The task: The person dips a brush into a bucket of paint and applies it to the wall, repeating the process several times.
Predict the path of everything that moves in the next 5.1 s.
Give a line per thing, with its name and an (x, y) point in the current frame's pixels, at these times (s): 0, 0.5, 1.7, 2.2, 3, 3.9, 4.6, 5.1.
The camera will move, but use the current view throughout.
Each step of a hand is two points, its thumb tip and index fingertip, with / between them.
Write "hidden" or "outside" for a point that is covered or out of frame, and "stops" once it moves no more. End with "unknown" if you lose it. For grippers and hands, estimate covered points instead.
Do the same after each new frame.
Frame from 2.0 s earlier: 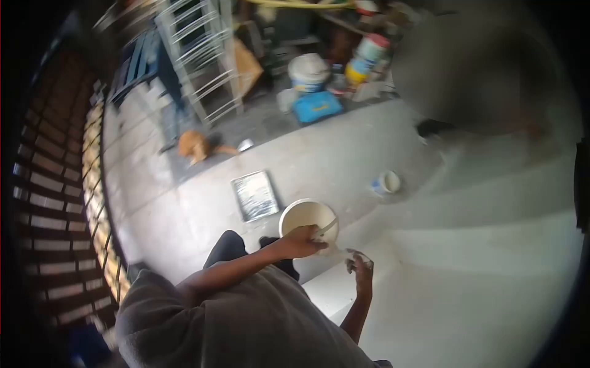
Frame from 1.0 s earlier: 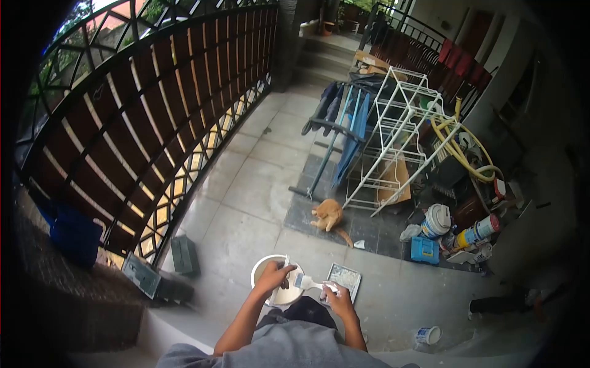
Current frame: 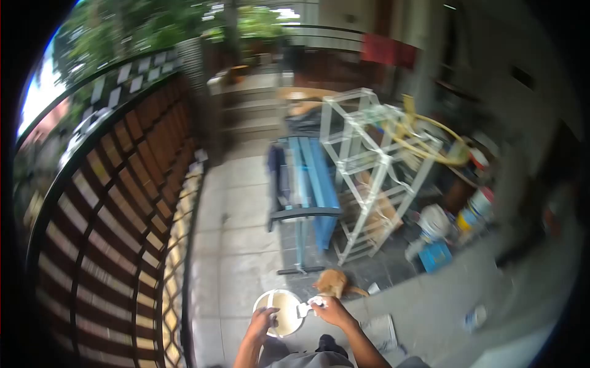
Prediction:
white and blue paint bucket: (278, 313) (278, 320) outside outside outside outside outside outside
flat paintbrush with pale handle: (310, 305) (301, 338) outside outside outside outside outside outside
left hand: (275, 310)/(277, 311) (293, 322)/(295, 325) outside outside outside outside outside/(479, 363) (476, 365)/(475, 359)
right hand: (312, 304)/(312, 302) (311, 342)/(319, 349) outside outside outside outside outside outside

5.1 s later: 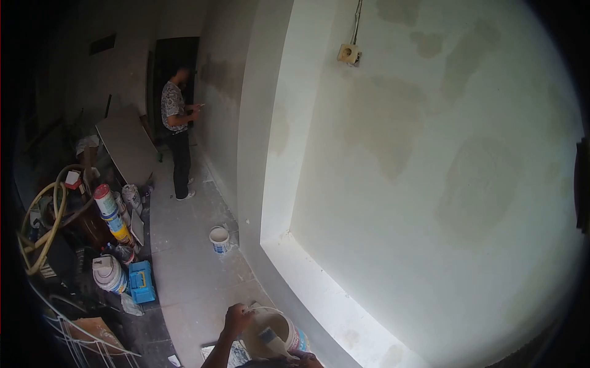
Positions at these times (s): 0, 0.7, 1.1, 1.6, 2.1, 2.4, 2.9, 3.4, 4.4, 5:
white and blue paint bucket: (272, 333) (280, 343) (274, 339) (271, 338) (277, 310) (284, 302) (289, 302) (288, 302) (275, 304) (277, 304)
flat paintbrush with pale handle: (277, 345) (290, 354) (293, 352) (296, 350) (299, 319) (295, 313) (296, 293) (297, 287) (282, 287) (280, 290)
left hand: (255, 313)/(245, 313) (262, 323)/(262, 327) (258, 329)/(255, 322) (258, 332)/(249, 326) (258, 309)/(251, 302) (260, 305)/(254, 298) (263, 312)/(255, 307) (259, 312)/(253, 301) (250, 311)/(243, 305) (255, 311)/(247, 307)
right hand: (293, 361)/(291, 350) (315, 361)/(301, 357) (309, 363)/(301, 357) (313, 358)/(307, 352) (321, 336)/(316, 329) (312, 327)/(309, 320) (300, 310)/(306, 296) (295, 304)/(299, 294) (285, 301)/(287, 296) (284, 307)/(286, 302)

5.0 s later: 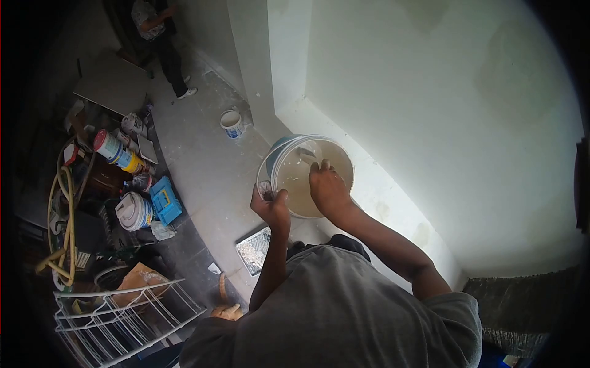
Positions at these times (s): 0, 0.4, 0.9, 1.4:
flat paintbrush with pale handle: (311, 157) (323, 155) (322, 158) (334, 165)
left hand: (284, 190)/(273, 187) (291, 189)/(282, 186) (296, 190)/(287, 186) (289, 191)/(280, 190)
right hand: (319, 179)/(319, 171) (331, 173)/(332, 167) (333, 177)/(334, 170) (353, 177)/(349, 171)

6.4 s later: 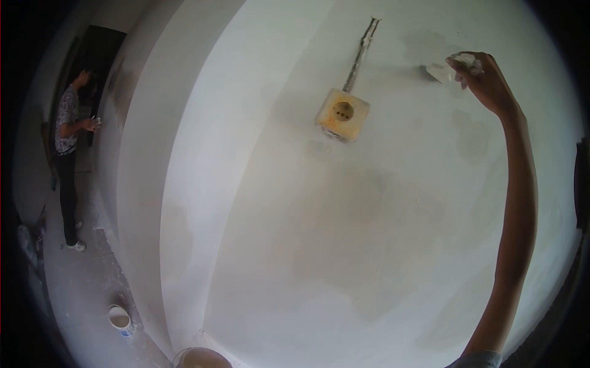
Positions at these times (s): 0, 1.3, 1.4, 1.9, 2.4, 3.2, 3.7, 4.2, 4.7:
white and blue paint bucket: (202, 360) outside outside outside outside outside outside stops
flat paintbrush with pale handle: (444, 71) outside outside outside outside outside outside stops
right hand: (451, 58)/(455, 67) outside outside outside outside outside outside stops

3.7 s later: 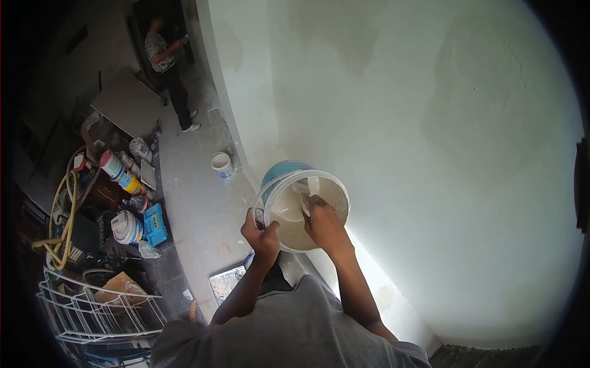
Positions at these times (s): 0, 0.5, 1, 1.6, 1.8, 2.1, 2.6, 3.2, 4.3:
white and blue paint bucket: (305, 207) (306, 209) (307, 213) (306, 217) (306, 218) (307, 219) (313, 221) (321, 225) (311, 197)
flat paintbrush with pale handle: (305, 198) (308, 198) (305, 201) (299, 209) (306, 204) (306, 209) (309, 209) (392, 241) (462, 102)
left hand: (274, 224)/(268, 210) (277, 223)/(269, 214) (276, 224)/(269, 218) (275, 224)/(269, 217) (274, 226)/(270, 218) (276, 227)/(271, 222) (285, 224)/(280, 212) (294, 226)/(289, 223) (295, 187)/(297, 180)
right hand: (307, 214)/(306, 198) (309, 212)/(307, 192) (307, 214)/(305, 197) (304, 219)/(302, 202) (308, 218)/(308, 202) (310, 220)/(308, 204) (311, 224)/(312, 210) (421, 264)/(411, 258) (458, 134)/(462, 126)

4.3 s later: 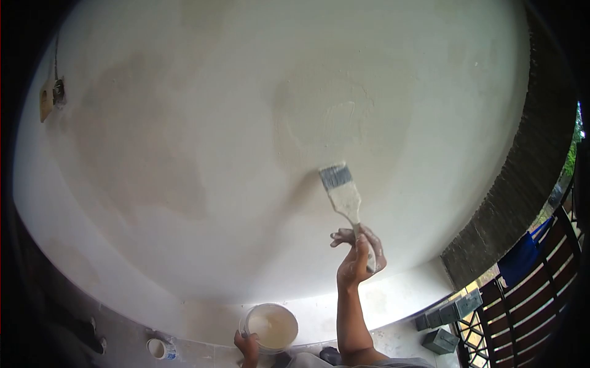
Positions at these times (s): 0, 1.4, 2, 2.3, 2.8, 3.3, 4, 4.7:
white and blue paint bucket: (271, 328) (284, 323) (289, 321) (288, 323) (286, 320) (284, 322) (273, 327) (279, 330)
flat paintbrush with pale handle: (344, 196) (341, 224) (354, 155) (325, 232) (359, 218) (358, 222) (357, 140) (342, 148)
left hand: (255, 336)/(248, 330) (267, 332)/(261, 328) (272, 330)/(265, 328) (272, 331)/(266, 328) (270, 328)/(264, 324) (268, 328)/(264, 322) (257, 331)/(253, 326) (264, 339)/(257, 334)
right hand: (365, 231)/(360, 217) (357, 257)/(354, 244) (373, 207)/(364, 193) (352, 260)/(342, 253) (382, 253)/(370, 243) (385, 242)/(375, 236) (403, 173)/(388, 166) (376, 186)/(362, 180)

